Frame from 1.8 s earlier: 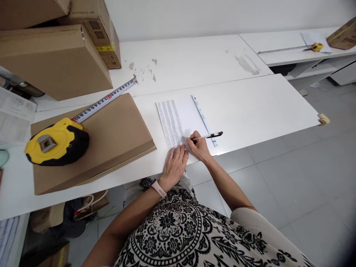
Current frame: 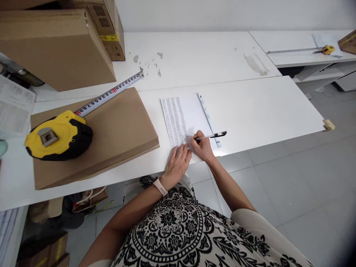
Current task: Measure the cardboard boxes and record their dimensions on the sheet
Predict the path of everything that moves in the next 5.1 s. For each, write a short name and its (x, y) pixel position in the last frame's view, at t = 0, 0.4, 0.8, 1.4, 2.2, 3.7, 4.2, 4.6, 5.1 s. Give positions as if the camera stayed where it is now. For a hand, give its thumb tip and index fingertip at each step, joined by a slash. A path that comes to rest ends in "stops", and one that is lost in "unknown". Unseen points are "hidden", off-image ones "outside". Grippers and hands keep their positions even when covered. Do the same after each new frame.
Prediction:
black and clear pen: (210, 136) (209, 136) (210, 137) (210, 136) (211, 135) (210, 136) (202, 143) (198, 148) (172, 180)
yellow and black tape measure: (59, 136) (59, 136) (59, 136) (59, 136) (59, 136) (59, 136) (59, 136) (59, 136) outside
left hand: (186, 161)/(190, 149) (186, 162)/(190, 149) (186, 161)/(190, 149) (187, 161)/(189, 150) (186, 161)/(190, 150) (186, 161)/(190, 150) (193, 171)/(193, 154) (75, 158)/outside outside
right hand: (190, 139)/(195, 142) (191, 139)/(196, 142) (191, 138)/(196, 141) (191, 138)/(196, 141) (191, 138)/(197, 141) (192, 138)/(197, 141) (203, 129)/(197, 126) (175, 133)/(173, 119) (161, 139)/(162, 123)

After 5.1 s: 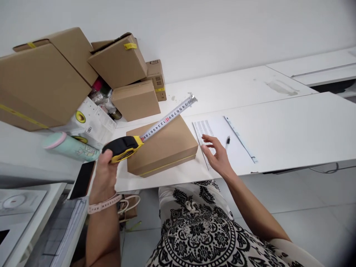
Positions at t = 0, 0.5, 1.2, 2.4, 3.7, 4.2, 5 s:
yellow and black tape measure: (122, 148) (123, 147) (130, 144) (106, 158) (106, 174) (136, 207) (167, 206)
left hand: (114, 147)/(120, 146) (116, 139)/(119, 141) (122, 136)/(126, 139) (96, 150)/(103, 153) (83, 181)/(99, 167) (121, 218)/(128, 198) (158, 215)/(170, 193)
right hand: (202, 146)/(202, 136) (205, 129)/(200, 125) (185, 121)/(178, 119) (181, 126)/(175, 126) (187, 166)/(194, 154) (196, 104)/(191, 88) (201, 79)/(187, 84)

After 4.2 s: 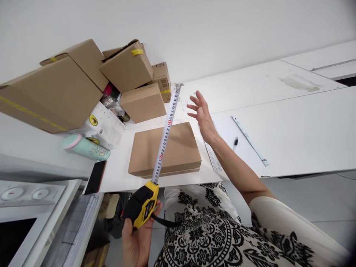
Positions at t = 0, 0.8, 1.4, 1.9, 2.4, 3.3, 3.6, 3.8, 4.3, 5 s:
yellow and black tape measure: (141, 205) (170, 205) (183, 220) (191, 227) (182, 219) (167, 206) (171, 196) (170, 197) (168, 202) (171, 204)
left hand: (127, 214)/(134, 196) (160, 214)/(173, 194) (176, 224)/(185, 191) (186, 237)/(191, 194) unknown
right hand: (198, 106)/(194, 90) (202, 81)/(190, 86) (174, 122)/(173, 126) (173, 125)/(174, 127) (210, 139)/(204, 136) (199, 110)/(197, 106) (190, 105)/(185, 107) (184, 108)/(179, 110) (180, 113)/(176, 117) (185, 134)/(175, 133)

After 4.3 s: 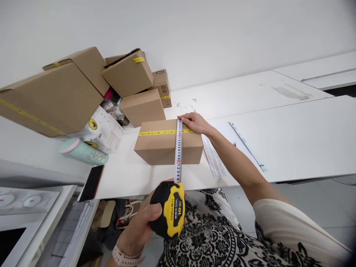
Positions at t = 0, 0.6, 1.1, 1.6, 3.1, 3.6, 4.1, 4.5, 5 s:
black and clear pen: (234, 145) (234, 145) (234, 145) (234, 145) (234, 145) (234, 158) (254, 151) (253, 154) (252, 150)
yellow and black tape measure: (168, 209) (171, 211) (140, 136) (110, 155) (142, 126) (160, 130) (155, 132) stops
oblong cardboard box with yellow tape: (169, 142) (169, 142) (169, 142) (169, 142) (175, 139) (177, 137) stops
left hand: (160, 205)/(174, 179) (168, 226)/(170, 171) (156, 148)/(137, 119) (107, 162)/(114, 137) (150, 122)/(144, 118) (172, 137)/(166, 121) (231, 192)/(231, 171) (226, 182)/(229, 169) (226, 179)/(229, 169)
right hand: (180, 119)/(176, 122) (186, 140)/(176, 139) (226, 155)/(223, 148) (199, 167)/(203, 149) (194, 116)/(198, 123) (231, 151)/(231, 150) (239, 149)/(236, 155) (229, 152)/(233, 157) (231, 156)/(237, 159)

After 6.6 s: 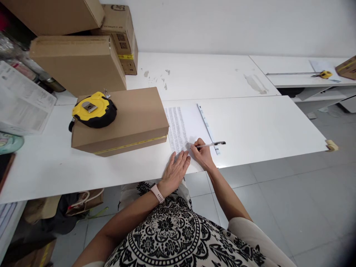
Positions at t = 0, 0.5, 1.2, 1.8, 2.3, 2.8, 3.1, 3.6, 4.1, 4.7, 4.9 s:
black and clear pen: (209, 145) (208, 144) (208, 145) (210, 144) (208, 144) (209, 144) (209, 144) (209, 144) (210, 144) (178, 152) (178, 152)
right hand: (190, 146)/(196, 149) (190, 146)/(196, 149) (191, 146)/(197, 149) (192, 145)/(197, 148) (192, 146)/(197, 149) (192, 146)/(197, 149) (192, 146)/(197, 149) (193, 146)/(198, 148) (193, 146)/(198, 148) (208, 141)/(204, 133) (206, 141)/(203, 132)

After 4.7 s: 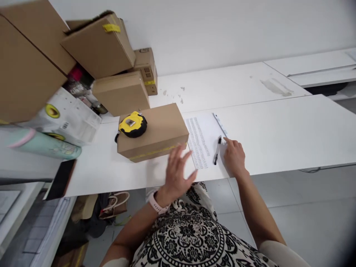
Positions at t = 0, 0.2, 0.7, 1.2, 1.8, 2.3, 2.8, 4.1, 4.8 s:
yellow and black tape measure: (133, 125) (134, 124) (150, 161) (107, 135) (101, 132) (99, 132) (98, 132) (113, 178) (174, 181)
left hand: (192, 167)/(188, 150) (147, 135)/(125, 120) (128, 164)/(148, 151) (94, 130)/(104, 132) (89, 122)/(97, 128) (85, 123)/(95, 129) (85, 122)/(95, 129) (97, 190)/(116, 165) (166, 185)/(180, 167)
right hand: (229, 147)/(223, 139) (225, 147)/(222, 138) (192, 151)/(183, 152) (188, 111)/(194, 122) (179, 113)/(186, 121) (177, 114)/(171, 117) (178, 113)/(172, 116) (177, 92)/(178, 96) (157, 105)/(163, 107)

